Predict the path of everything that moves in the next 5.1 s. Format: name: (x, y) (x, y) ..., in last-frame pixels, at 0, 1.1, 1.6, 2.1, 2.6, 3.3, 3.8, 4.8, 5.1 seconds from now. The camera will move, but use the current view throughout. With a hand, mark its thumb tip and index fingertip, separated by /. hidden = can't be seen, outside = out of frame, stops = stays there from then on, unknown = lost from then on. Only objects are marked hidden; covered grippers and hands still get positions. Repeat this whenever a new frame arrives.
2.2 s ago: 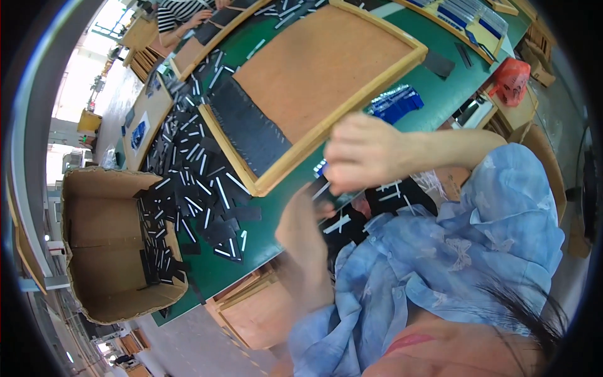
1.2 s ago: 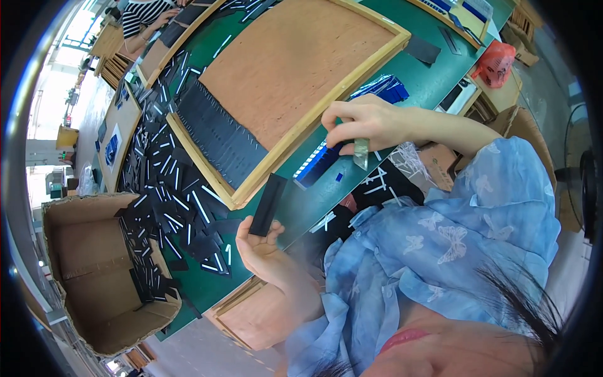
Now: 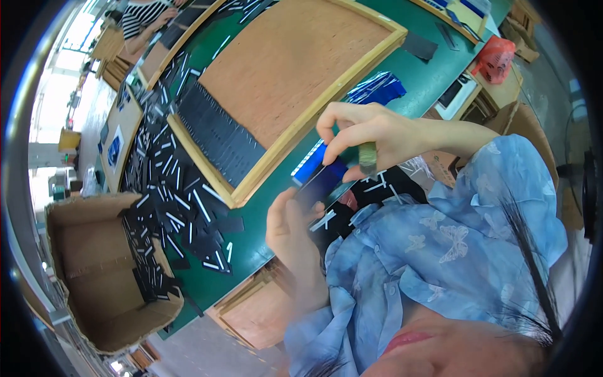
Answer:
small blade with green taped handle: (367, 156) hidden (343, 145) hidden hidden (265, 124) (298, 146) (338, 150) (348, 151)
black rectangular card: (315, 184) (318, 192) (303, 185) (217, 68) (210, 70) (212, 65) stops
black rectangular card: hidden hidden hidden hidden hidden hidden (192, 217) (265, 198) (267, 203)
blue solar cell strip: (323, 185) (322, 194) (307, 188) hidden hidden hidden hidden hidden hidden
left hand: (290, 202)/(290, 189) (289, 211)/(289, 198) (267, 205)/(272, 200) (278, 218)/(251, 218) (279, 216)/(256, 216) (209, 223)/(186, 217) (202, 229)/(195, 225) (238, 219)/(240, 201) (245, 227)/(244, 213)
right hand: (353, 176)/(335, 161) (322, 177)/(326, 145) (323, 180)/(294, 169) (226, 64)/(222, 58) (221, 66)/(212, 60) (261, 140)/(250, 134) (288, 158)/(281, 152) (337, 204)/(324, 198) (345, 161)/(330, 152)

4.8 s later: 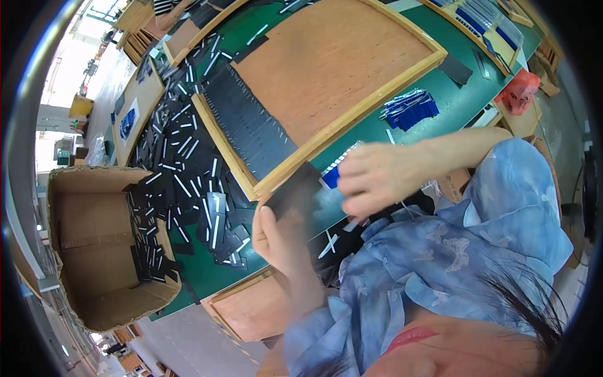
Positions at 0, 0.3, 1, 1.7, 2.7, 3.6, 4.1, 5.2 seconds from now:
small blade with green taped handle: (374, 156) (382, 159) (389, 172) (391, 169) (394, 171) (392, 169) (370, 139) hidden
black rectangular card: (293, 191) (293, 196) (327, 183) (337, 181) (339, 183) (347, 183) (351, 186) (254, 50)
blue solar cell strip: (334, 173) (346, 165) (346, 188) (346, 185) (346, 186) (345, 186) (349, 188) hidden
left hand: (263, 208)/(266, 190) (267, 217)/(267, 203) (268, 215)/(300, 187) unknown
right hand: (365, 209)/(355, 202) (376, 168)/(364, 156) (371, 177)/(361, 165) (381, 175)/(362, 162) (379, 179)/(364, 162) (378, 188)/(364, 170) (361, 170)/(343, 135) (272, 58)/(266, 48)

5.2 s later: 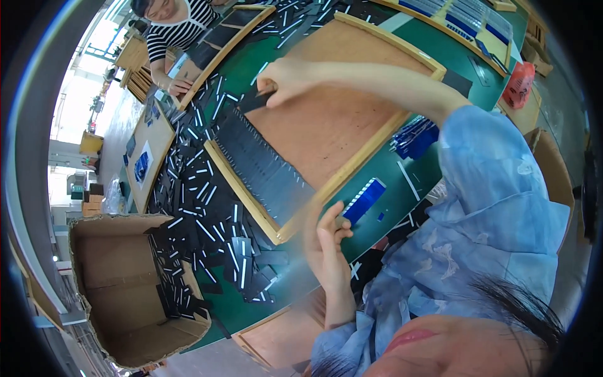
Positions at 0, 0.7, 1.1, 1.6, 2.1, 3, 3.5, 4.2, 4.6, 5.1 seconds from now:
small blade with green taped handle: hidden hidden (286, 97) (318, 236) (351, 216) (395, 187) (407, 203) (404, 204) (402, 206) (372, 188)
black rectangular card: hidden hidden (240, 262) (291, 261) (318, 244) (315, 240) (352, 226) (359, 225) (362, 227) (364, 229)
blue solar cell strip: (364, 202) (364, 202) (364, 202) hidden hidden (362, 203) (360, 225) (364, 223) (362, 227) (364, 229)
left hand: (318, 228)/(318, 205) (273, 258)/(264, 253) (245, 266)/(237, 268) (290, 261)/(275, 252) (293, 260)/(298, 242) (286, 269)/(295, 251) (299, 259)/(330, 230) (330, 240)/(336, 227) (327, 239)/(334, 226) (340, 242)/(340, 230)
right hand: (274, 106)/(267, 95) (265, 85)/(259, 75) (281, 116)/(271, 105) (323, 248)/(304, 237) (363, 243)/(359, 237) (387, 190)/(375, 180) (389, 210)/(377, 199) (389, 217)/(373, 203) (389, 222)/(377, 207) (370, 221)/(358, 192)

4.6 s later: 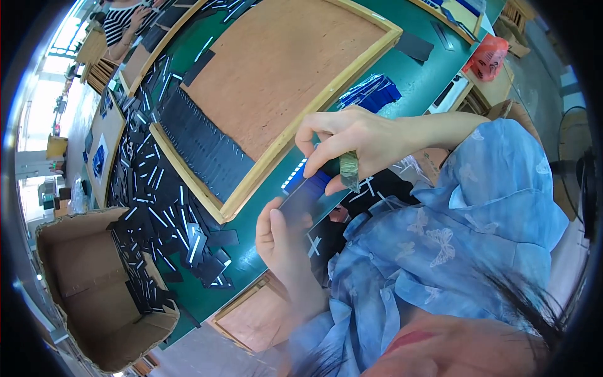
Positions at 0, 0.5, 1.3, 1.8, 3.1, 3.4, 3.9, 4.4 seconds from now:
small blade with green taped handle: (350, 171) (314, 153) (290, 151) hidden (284, 206) (272, 190) (307, 164) (331, 147)
black rectangular card: (302, 196) (306, 198) (263, 193) (197, 73) stops
black rectangular card: hidden hidden hidden hidden (187, 262) (248, 229) (253, 224) (256, 220)
left hand: (270, 212)/(278, 198) (283, 214)/(284, 202) (248, 196)/(267, 169) (248, 231)/(247, 207) (187, 261)/(182, 261) (243, 235)/(235, 224) (247, 226)/(253, 212) (236, 244)/(235, 229)
right hand: (336, 190)/(320, 174) (314, 189)/(299, 158) (281, 202)/(249, 180) (208, 70)/(203, 61) (284, 215)/(271, 207) (271, 207)/(246, 194) (282, 218)/(271, 206) (330, 162)/(316, 149)

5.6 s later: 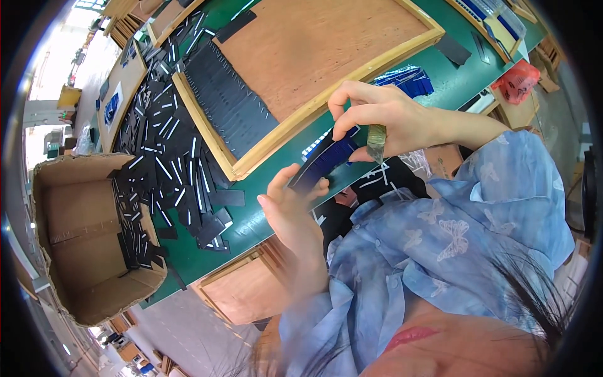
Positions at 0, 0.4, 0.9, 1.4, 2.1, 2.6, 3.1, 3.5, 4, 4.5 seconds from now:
small blade with green taped handle: (376, 141) (376, 146) (371, 144) (355, 134) (334, 122) (341, 119) hidden hidden hidden (290, 185)
black rectangular card: (315, 164) (316, 164) (321, 173) (319, 173) (319, 176) (304, 154) (235, 29) stops
black rectangular card: hidden hidden hidden hidden hidden hidden hidden hidden (189, 204) (248, 218)
blue solar cell strip: (325, 164) (326, 165) (327, 172) (321, 174) (322, 177) (306, 154) hidden hidden hidden hidden
left hand: (254, 196)/(291, 167) (255, 197)/(291, 168) (288, 182)/(295, 170) (283, 182)/(294, 170) (288, 190)/(291, 177) (265, 159)/(280, 149) (269, 168)/(264, 150) (271, 173)/(263, 157) (194, 209)/(181, 209) (266, 204)/(262, 185)
right hand: (361, 155)/(349, 136) (361, 159)/(349, 139) (357, 169)/(344, 150) unknown

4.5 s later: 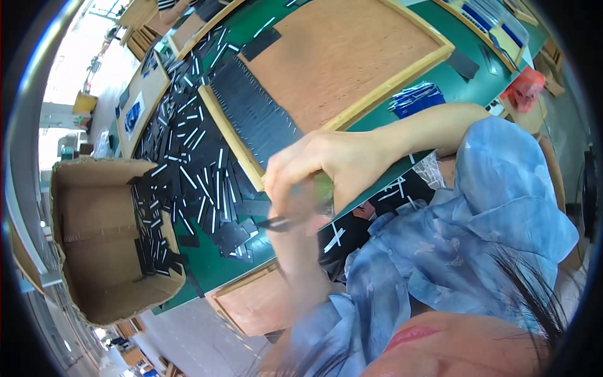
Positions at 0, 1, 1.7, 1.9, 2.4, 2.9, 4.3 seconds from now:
small blade with green taped handle: (323, 192) hidden (399, 183) (388, 144) (395, 151) (400, 163) (393, 159)
black rectangular card: (281, 223) (327, 191) (292, 192) (297, 186) (297, 188) (343, 172) (348, 180)
blue solar cell strip: (355, 155) (355, 155) (355, 155) (355, 157) (358, 157) (356, 177) (349, 181)
left hand: (297, 211)/(292, 194) (303, 198)/(316, 178) (268, 213)/(268, 197) (275, 207)/(277, 193) (266, 219)/(279, 196) (286, 201)/(323, 175) (309, 190)/(320, 178)
right hand: (317, 231)/(292, 209) (331, 189)/(320, 163) (397, 181)/(390, 179) (382, 153)/(371, 140) (387, 149)/(373, 138) (381, 169)/(371, 156) (377, 179)/(368, 164)

